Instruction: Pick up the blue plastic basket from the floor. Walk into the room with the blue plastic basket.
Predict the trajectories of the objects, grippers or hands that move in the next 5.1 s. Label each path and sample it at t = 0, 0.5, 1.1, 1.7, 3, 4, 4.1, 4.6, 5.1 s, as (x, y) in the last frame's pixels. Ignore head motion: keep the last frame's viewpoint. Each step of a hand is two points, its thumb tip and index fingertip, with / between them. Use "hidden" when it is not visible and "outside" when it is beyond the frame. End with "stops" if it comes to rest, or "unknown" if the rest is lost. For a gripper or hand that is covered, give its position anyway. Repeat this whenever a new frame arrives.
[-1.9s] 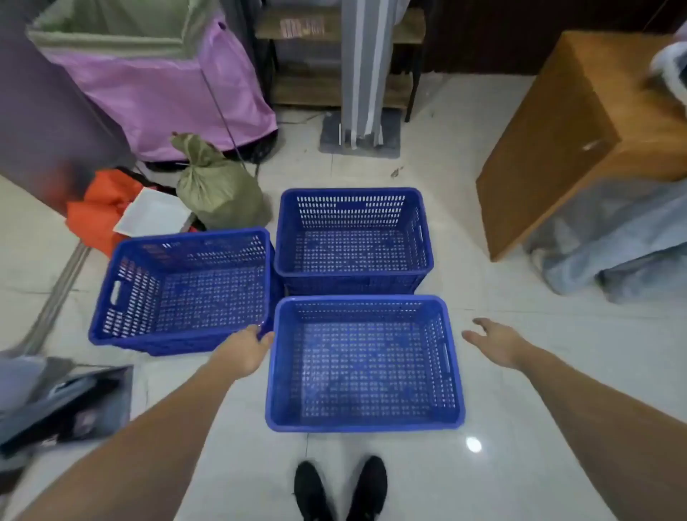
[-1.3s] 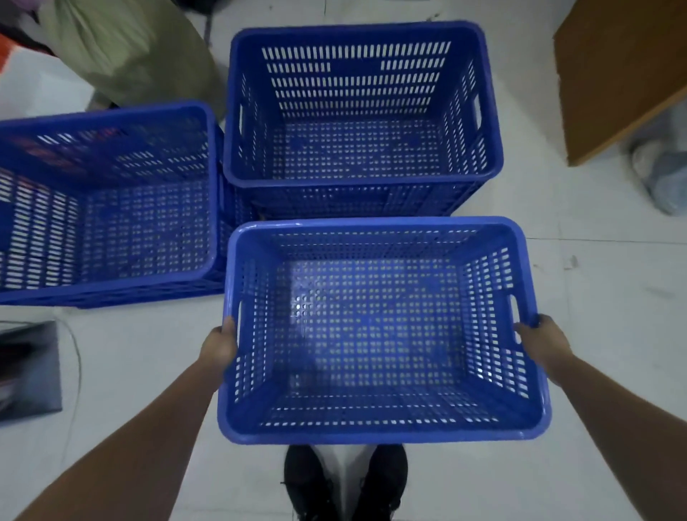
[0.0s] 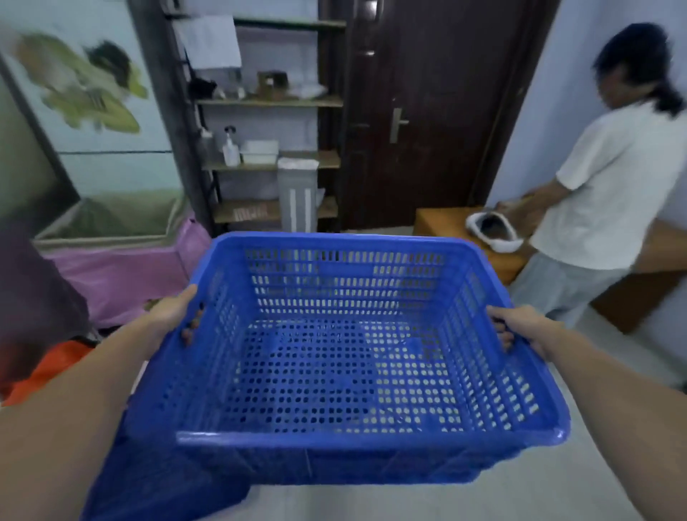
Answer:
blue plastic basket: (346, 360) (357, 406) outside hidden hidden hidden hidden hidden hidden
left hand: (196, 286)/(200, 316) (276, 283)/(257, 286) (473, 495)/(446, 497) outside unknown
right hand: (488, 309)/(501, 322) (609, 467)/(626, 501) unknown

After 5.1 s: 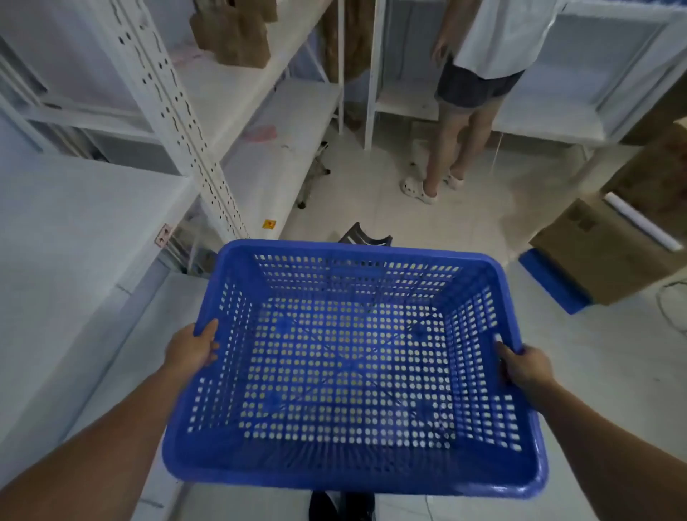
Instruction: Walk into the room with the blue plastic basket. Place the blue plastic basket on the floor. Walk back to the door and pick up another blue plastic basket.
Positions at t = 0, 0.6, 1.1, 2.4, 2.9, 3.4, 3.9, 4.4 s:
blue plastic basket: (354, 365) (335, 367) (336, 366) hidden hidden hidden hidden hidden
left hand: (216, 319)/(217, 335) (254, 341)/(258, 340) (278, 341)/(281, 338) unknown
right hand: (496, 345)/(500, 367) (422, 376)/(421, 383) (413, 368)/(423, 366) unknown

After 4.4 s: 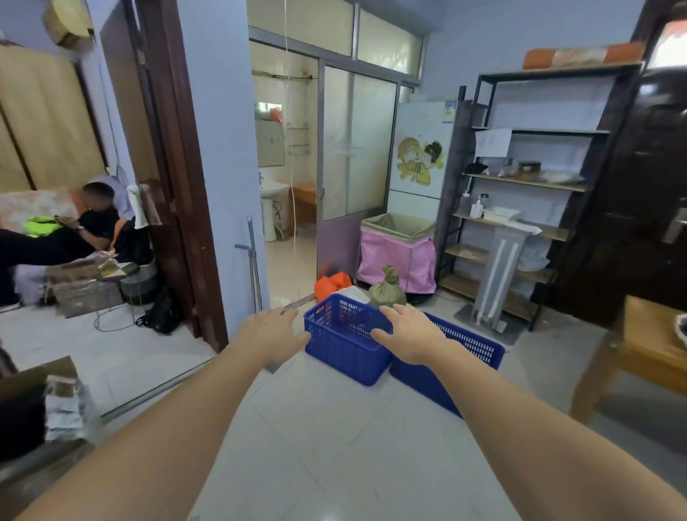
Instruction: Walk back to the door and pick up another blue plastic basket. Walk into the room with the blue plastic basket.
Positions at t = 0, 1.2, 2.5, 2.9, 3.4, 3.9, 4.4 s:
blue plastic basket: (347, 338) (347, 338) (352, 330) (352, 340) (352, 293) (370, 235) (379, 246)
left hand: (312, 330)/(300, 312) (339, 238)/(334, 239) (330, 296)/(325, 299) (323, 304)/(320, 308) (325, 257)/(322, 261) (353, 205)/(348, 205) (383, 206)/(376, 203)
right hand: (376, 328)/(384, 307) (381, 249)/(389, 246) (383, 318)/(390, 325) (387, 335)/(388, 338) (389, 287)/(386, 289) (409, 226)/(407, 227) (380, 238)/(370, 232)

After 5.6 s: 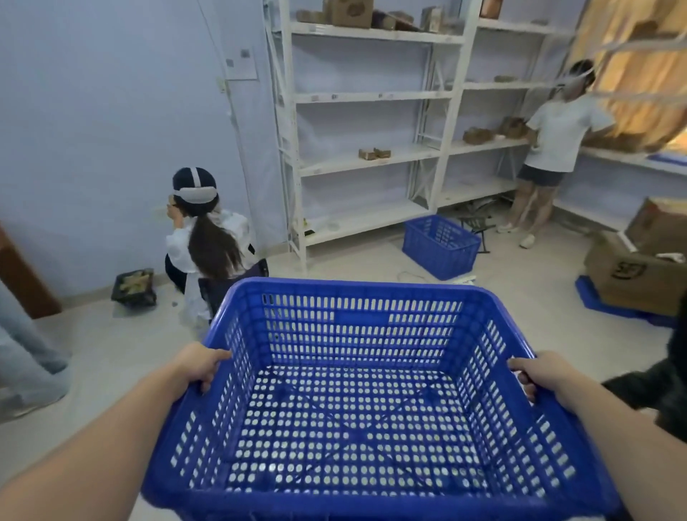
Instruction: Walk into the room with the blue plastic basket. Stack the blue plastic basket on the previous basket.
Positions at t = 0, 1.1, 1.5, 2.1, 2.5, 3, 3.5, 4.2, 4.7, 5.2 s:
blue plastic basket: (365, 408) (392, 202) (403, 171) (426, 155) (433, 145) (442, 149) (448, 175) (452, 181) stops
left hand: (225, 360)/(209, 367) (334, 207)/(331, 209) (357, 181)/(356, 181) (391, 164)/(389, 167) (405, 155)/(403, 157) (423, 157)/(420, 164) (429, 179)/(425, 185) (434, 184)/(430, 190) stops
right hand: (512, 371)/(523, 379) (471, 233)/(473, 235) (473, 203)/(473, 205) (477, 185)/(477, 185) (479, 177)/(477, 178) (484, 177)/(473, 183) (480, 201)/(470, 206) (484, 205)/(475, 213) stops

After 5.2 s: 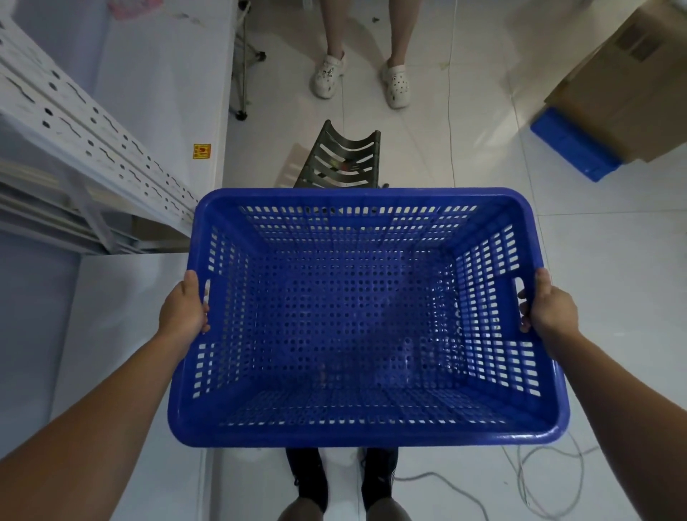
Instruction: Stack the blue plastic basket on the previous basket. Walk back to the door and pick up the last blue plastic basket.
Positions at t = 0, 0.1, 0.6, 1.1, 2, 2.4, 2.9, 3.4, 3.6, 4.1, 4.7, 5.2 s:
blue plastic basket: (367, 319) (367, 319) (359, 292) stops
left hand: (189, 272)/(207, 297) (190, 273)/(207, 297) (203, 266)/(178, 252) unknown
right hand: (545, 269)/(521, 303) (544, 270)/(522, 304) (523, 268)/(524, 257) unknown

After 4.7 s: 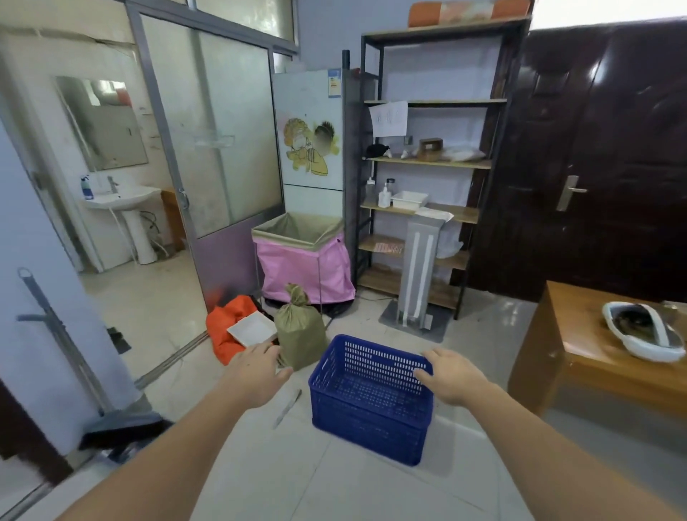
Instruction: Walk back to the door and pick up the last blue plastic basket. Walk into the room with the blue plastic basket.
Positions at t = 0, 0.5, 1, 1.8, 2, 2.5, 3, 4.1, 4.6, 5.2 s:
blue plastic basket: (372, 397) (372, 397) (372, 397) (374, 393) (372, 385) (373, 295) (383, 234) (361, 341) (308, 516) outside
left hand: (291, 365)/(282, 350) (309, 285)/(301, 283) (339, 282)/(333, 282) (327, 351)/(326, 364) (323, 344)/(325, 353) (322, 250)/(323, 261) (337, 185)/(333, 196) (422, 238)/(402, 257) (496, 364)/(450, 366) outside
right hand: (414, 370)/(422, 357) (395, 292)/(404, 288) (412, 303)/(420, 305) (427, 390)/(433, 398) (426, 385)/(422, 389) (436, 284)/(438, 291) (468, 209)/(459, 223) (267, 374)/(248, 368) outside unknown

